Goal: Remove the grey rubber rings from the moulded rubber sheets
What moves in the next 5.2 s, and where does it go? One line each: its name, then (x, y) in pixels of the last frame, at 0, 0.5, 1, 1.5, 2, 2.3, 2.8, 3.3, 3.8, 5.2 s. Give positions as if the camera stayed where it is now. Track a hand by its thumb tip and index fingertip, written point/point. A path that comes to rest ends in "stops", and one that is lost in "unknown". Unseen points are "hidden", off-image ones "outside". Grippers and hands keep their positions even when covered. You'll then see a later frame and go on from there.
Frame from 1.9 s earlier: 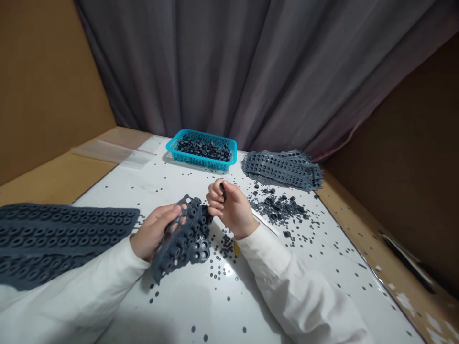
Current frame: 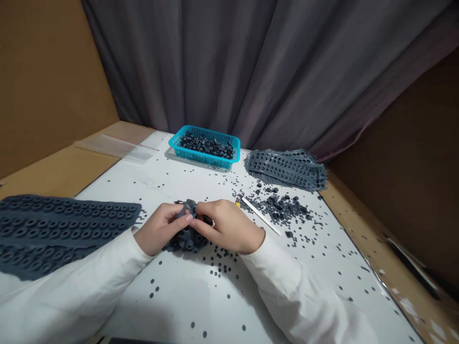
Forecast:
grey moulded rubber sheet, partly stripped of rings: (188, 233) (190, 234) (193, 227) (187, 238) (188, 236) (192, 231) (199, 223) (197, 229) (193, 225) (198, 222)
handful of small grey rubber rings: hidden hidden (215, 194) hidden hidden hidden (228, 184) (221, 194) (218, 194) hidden
left hand: (193, 215)/(189, 227) (193, 210)/(183, 224) (189, 205)/(183, 219) (191, 209)/(185, 223) (197, 212)/(190, 226) (196, 209)/(196, 221) (195, 213)/(191, 226) (197, 207)/(194, 211) (199, 213)/(198, 207) (198, 213)/(197, 210)
right hand: (192, 220)/(201, 224) (195, 216)/(201, 230) (212, 196)/(209, 202) (196, 213)/(200, 215) (193, 217)/(198, 218) (199, 209)/(203, 217) (225, 185)/(229, 189) (218, 188)/(218, 197) (218, 186)/(217, 204) (264, 208)/(276, 212)

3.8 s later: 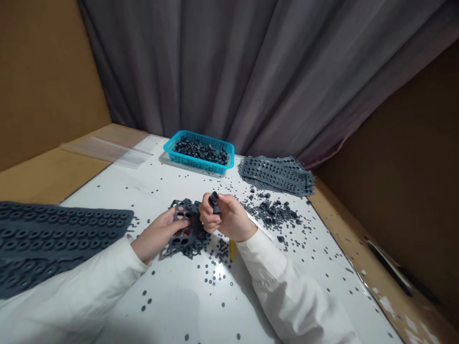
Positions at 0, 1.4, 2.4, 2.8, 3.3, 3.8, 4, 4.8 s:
grey moulded rubber sheet, partly stripped of rings: (188, 232) (193, 229) (189, 236) (191, 238) (186, 252) (177, 244) (178, 241) (180, 254)
left hand: (194, 220)/(193, 214) (194, 220)/(192, 217) (188, 231)/(190, 219) (190, 231)/(192, 227) (190, 224)/(185, 241) (185, 206)/(176, 222) (185, 207)/(173, 222) (191, 217)/(184, 238)
right hand: (214, 193)/(213, 211) (257, 213)/(268, 217) (206, 148)/(208, 146) (195, 213)/(199, 209) (184, 236)/(195, 238) (190, 213)/(195, 223) (192, 211)/(196, 221) (189, 227)/(203, 235)

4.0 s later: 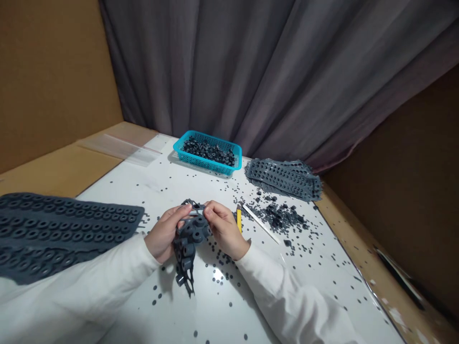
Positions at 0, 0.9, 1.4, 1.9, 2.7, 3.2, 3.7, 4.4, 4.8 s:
grey moulded rubber sheet, partly stripped of rings: (190, 239) (192, 251) (187, 245) (191, 246) (189, 239) (193, 245) (193, 256) stops
left hand: (198, 206)/(185, 221) (203, 216)/(195, 236) (201, 213)/(196, 225) (197, 213)/(186, 233) (202, 212)/(201, 211) (198, 222)/(198, 231) (202, 229)/(195, 241) (203, 221)/(198, 231) (202, 223)/(198, 235)
right hand: (204, 210)/(206, 220) (202, 226)/(214, 234) (205, 218)/(211, 230) (225, 199)/(224, 212) (226, 197)/(219, 208) (208, 225)/(210, 222) (205, 228)/(212, 230) (210, 223)/(214, 228) (206, 231)/(211, 230)

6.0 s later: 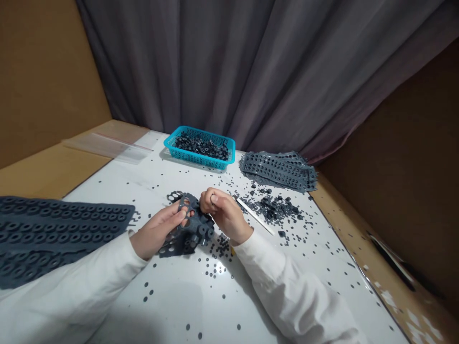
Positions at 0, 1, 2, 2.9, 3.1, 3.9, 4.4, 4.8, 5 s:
grey moulded rubber sheet, partly stripped of rings: (191, 227) (188, 221) (187, 226) (191, 232) (192, 233) (184, 221) (188, 219) stops
left hand: (185, 208)/(184, 219) (183, 208)/(183, 221) (192, 223)/(192, 232) (193, 209)/(192, 218) (192, 209)/(189, 221) (180, 201)/(183, 206) (183, 204)/(188, 210) (185, 207)/(189, 213) (185, 207)/(189, 214)
right hand: (212, 194)/(215, 207) (228, 195)/(229, 200) (199, 221)/(206, 225) (198, 209)/(199, 222) (198, 208)/(196, 222) (218, 184)/(217, 203) (225, 179)/(217, 205) (226, 176)/(216, 202) (220, 179)/(215, 199)

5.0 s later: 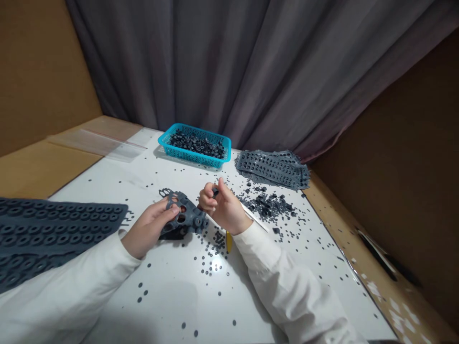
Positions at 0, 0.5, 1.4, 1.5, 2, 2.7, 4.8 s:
grey moulded rubber sheet, partly stripped of rings: (185, 217) (185, 219) (174, 242) (174, 260) (178, 242) (176, 244) (210, 143)
left hand: (180, 206)/(185, 212) (188, 225)/(188, 234) (176, 204)/(177, 217) (180, 209)/(180, 221) (184, 209)/(181, 227) (184, 220)/(187, 208) (213, 65)/(212, 101)
right hand: (216, 177)/(212, 197) (190, 215)/(197, 219) (211, 185)/(216, 201) (211, 183)/(216, 200) (222, 174)/(218, 192) (210, 184)/(214, 195) (259, 94)/(255, 123)

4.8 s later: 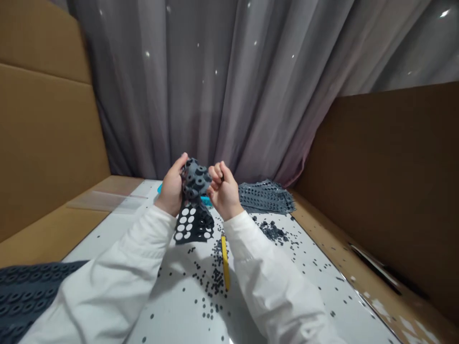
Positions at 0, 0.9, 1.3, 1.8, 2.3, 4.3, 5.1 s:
grey moulded rubber sheet, partly stripped of rings: (194, 196) (167, 190) (171, 215) (183, 222) (184, 213) (195, 216) (192, 226)
left hand: (191, 155)/(193, 171) (164, 169)/(161, 175) (185, 185)/(181, 192) (198, 189)/(197, 204) (190, 180)/(187, 193) (201, 184)/(197, 200) (201, 187)/(195, 206)
right hand: (219, 163)/(221, 178) (195, 175)/(198, 178) (179, 194)/(190, 200) (194, 195)/(201, 210) (211, 184)/(206, 188) (219, 181)/(217, 180) (196, 194)/(197, 207)

